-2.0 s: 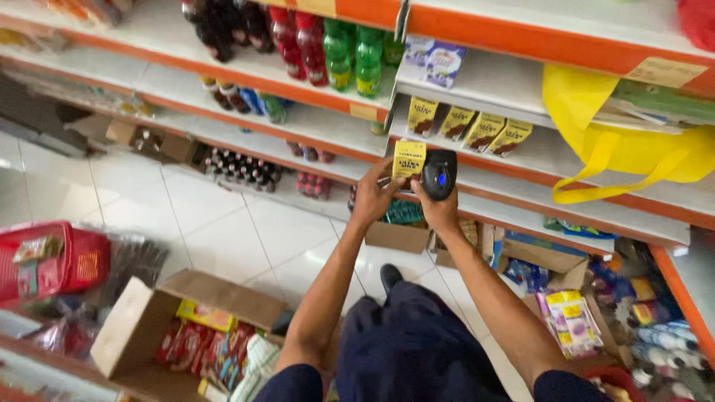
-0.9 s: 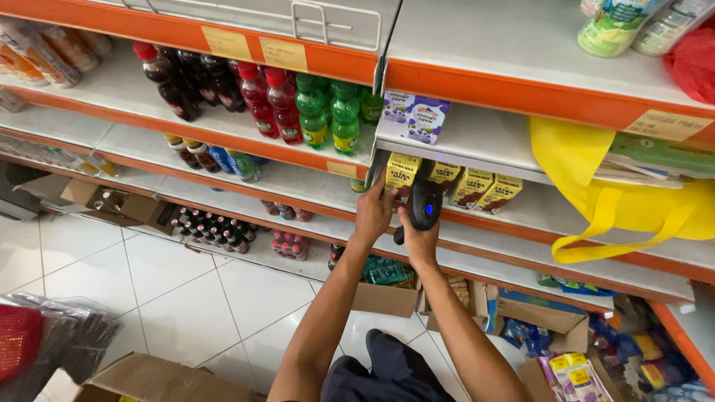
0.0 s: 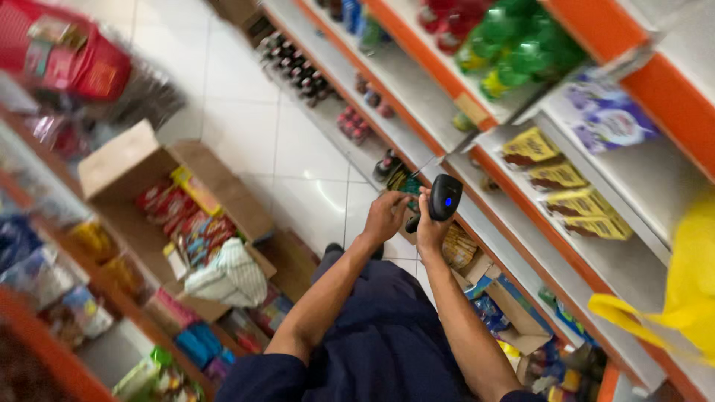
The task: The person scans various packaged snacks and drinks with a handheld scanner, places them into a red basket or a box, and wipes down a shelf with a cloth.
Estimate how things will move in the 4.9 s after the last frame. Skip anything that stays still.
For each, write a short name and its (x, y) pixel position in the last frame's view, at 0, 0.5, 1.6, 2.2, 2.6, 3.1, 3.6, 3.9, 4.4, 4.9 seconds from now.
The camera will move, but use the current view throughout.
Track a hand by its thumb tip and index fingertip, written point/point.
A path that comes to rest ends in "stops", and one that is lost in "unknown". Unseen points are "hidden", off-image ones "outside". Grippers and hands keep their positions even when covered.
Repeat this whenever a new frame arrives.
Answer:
black barcode scanner: (444, 198) (270, 229) (201, 221) (198, 198) (189, 161) (265, 154) (323, 163) (372, 184) (407, 236) (447, 231)
yellow Ultra Milk carton: (177, 260) (177, 260) (177, 260) (183, 220) (192, 182) (234, 181) (293, 175) (335, 177) (390, 159) (417, 174)
left hand: (407, 200)/(407, 196) (235, 264)/(243, 264) (200, 261)/(181, 265) (185, 231)/(183, 229) (205, 201)/(195, 188) (218, 184)/(236, 169) (292, 179)/(288, 167) (328, 178)/(338, 175) (388, 163)/(385, 144) (413, 164)/(426, 164)
right hand: (425, 196)/(429, 189) (265, 245)/(266, 244) (198, 235)/(207, 233) (193, 215)/(198, 214) (186, 188)/(187, 180) (254, 173)/(257, 169) (305, 185)/(310, 168) (357, 201)/(359, 193) (389, 252)/(396, 245) (419, 240)/(424, 239)

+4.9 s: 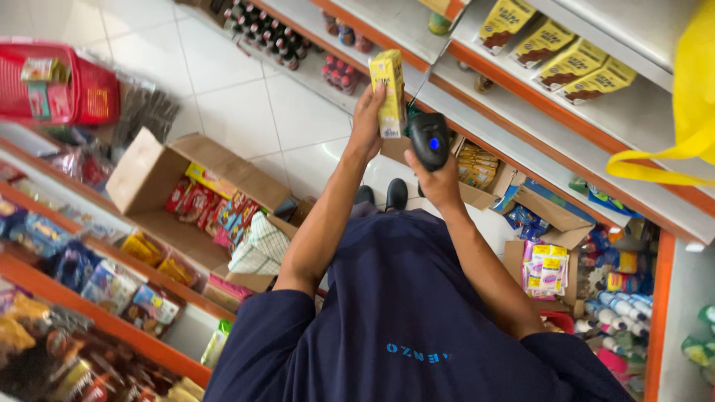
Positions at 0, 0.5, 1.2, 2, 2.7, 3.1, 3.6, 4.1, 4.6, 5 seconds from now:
black barcode scanner: (430, 141) (502, 121) (507, 77) (503, 73) (361, 137) (289, 182) (245, 182) (213, 187) (159, 160) (144, 126)
yellow Ultra Milk carton: (388, 94) (472, 101) (502, 31) (509, 25) (518, 18) hidden hidden hidden hidden hidden
green and white checked cloth: (260, 248) (260, 248) (260, 248) (260, 248) (260, 248) (260, 248) (257, 243) (246, 208) (210, 160) (190, 147)
left hand: (381, 85)/(395, 81) (450, 83)/(458, 75) (482, 53)/(488, 24) (497, 37)/(498, 7) (325, 165)/(332, 174) (273, 236)/(256, 245) (265, 241)/(243, 265) (226, 230)/(231, 233) (200, 173)/(204, 189) (187, 164)/(195, 170)
right hand: (405, 157)/(412, 156) (464, 127)/(476, 115) (481, 72)/(494, 67) (481, 71)/(494, 65) (354, 156)/(353, 149) (292, 197)/(297, 190) (253, 195)/(260, 188) (222, 197)/(228, 195) (174, 168)/(174, 173) (162, 134)/(164, 129)

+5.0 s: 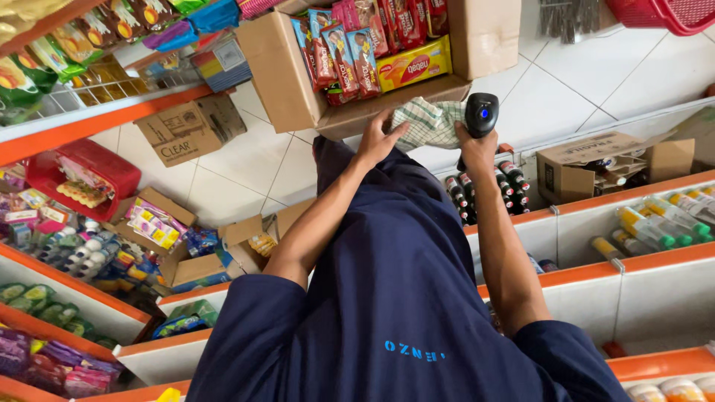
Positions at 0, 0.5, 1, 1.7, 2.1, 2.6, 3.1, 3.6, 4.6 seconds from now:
black barcode scanner: (480, 115) (478, 107) (477, 109) (402, 95) (405, 93) (389, 132) (355, 214) (327, 226) (329, 228)
green and white checked cloth: (430, 123) (434, 106) (437, 97) (450, 107) stops
red and blue Nextar snack pack: (364, 63) (364, 63) (364, 63) (365, 56) (371, 70) (355, 146) (306, 207) (270, 184) (288, 201)
left hand: (408, 125)/(403, 111) (435, 88)/(425, 79) (422, 114)/(420, 89) (378, 76)/(375, 67) (374, 83)/(369, 70) (352, 165)/(342, 127) (304, 228)/(315, 209) (263, 211)/(266, 184) (276, 224)/(280, 189)
right hand: (457, 125)/(460, 128) (456, 116)/(459, 118) (462, 110)/(479, 107) (387, 104)/(394, 103) (391, 101)/(396, 95) (368, 150)/(371, 137) (331, 232)/(338, 214) (306, 239)/(306, 225) (323, 257)/(337, 233)

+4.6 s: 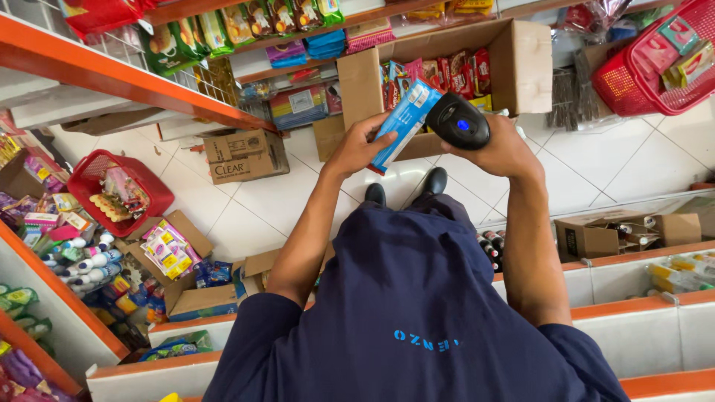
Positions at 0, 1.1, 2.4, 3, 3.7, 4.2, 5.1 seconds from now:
black barcode scanner: (458, 122) (638, 86) outside outside outside outside outside
red and blue Nextar snack pack: (403, 126) (588, 96) (686, 85) outside outside outside outside
left hand: (396, 136)/(400, 114) (550, 103)/(534, 78) (590, 67)/(591, 68) (684, 75)/(674, 65) outside outside outside
right hand: (446, 150)/(458, 134) (600, 102)/(611, 85) (704, 102)/(714, 92) outside outside outside outside

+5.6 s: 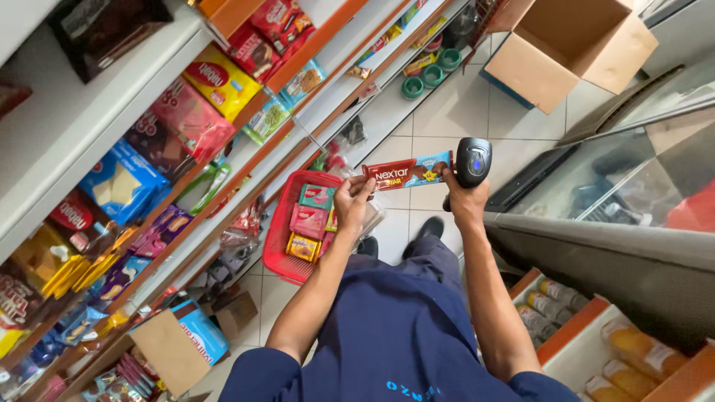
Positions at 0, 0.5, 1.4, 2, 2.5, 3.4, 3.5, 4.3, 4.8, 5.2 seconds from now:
black barcode scanner: (473, 162) (533, 5) outside outside (460, 41) (361, 216) (358, 213) (356, 205) (359, 201) (354, 197)
red and blue Nextar snack pack: (408, 172) (471, 31) outside stops
left hand: (373, 182)/(368, 178) (443, 57)/(434, 55) outside outside (454, 58)/(453, 59) (341, 255)/(337, 254) (337, 244)/(332, 244) (344, 222)/(331, 220) (322, 228)/(321, 226) (327, 236)/(329, 234)
right hand: (446, 172)/(449, 169) (513, 20)/(518, 12) outside outside (453, 55)/(447, 51) (362, 230)/(370, 225) (357, 227)/(368, 222) (354, 217)/(363, 213) (355, 214)/(359, 211) (349, 211)/(351, 208)

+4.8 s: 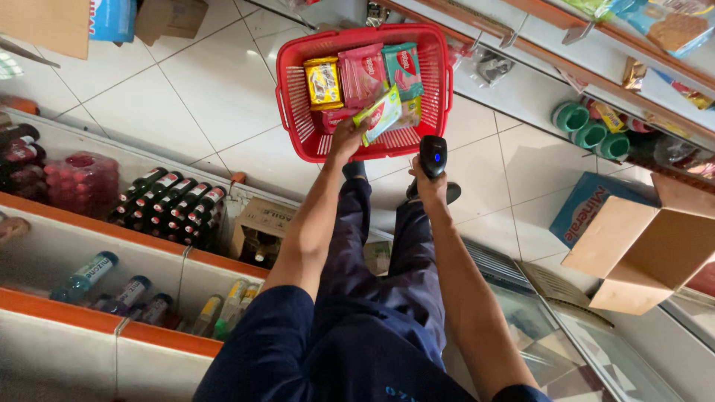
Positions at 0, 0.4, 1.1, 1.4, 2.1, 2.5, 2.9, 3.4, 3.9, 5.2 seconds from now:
black barcode scanner: (432, 156) (452, 175) (568, 295) (623, 298) (518, 202) (565, 141) (616, 117) (529, 119) (431, 158) (468, 118)
lime green wafer pack: (379, 115) (397, 150) (473, 227) (529, 274) (403, 208) (418, 167) (450, 159) (369, 104) (335, 73) (404, 146)
left hand: (372, 119)/(372, 111) (376, 152)/(377, 147) (479, 252)/(487, 232) (535, 301)/(538, 249) (359, 214)/(344, 165) (368, 222)/(371, 180) (446, 186)/(443, 158) (389, 127)/(378, 105) (347, 99)/(344, 82) (374, 165)/(380, 155)
right hand: (414, 161)/(416, 159) (431, 177)/(431, 171) (527, 290)/(532, 273) (561, 295)/(583, 283) (462, 223)/(485, 201) (486, 183)/(511, 157) (540, 168)/(559, 140) (486, 155)/(485, 147) (395, 192)/(400, 172) (434, 145)/(449, 132)

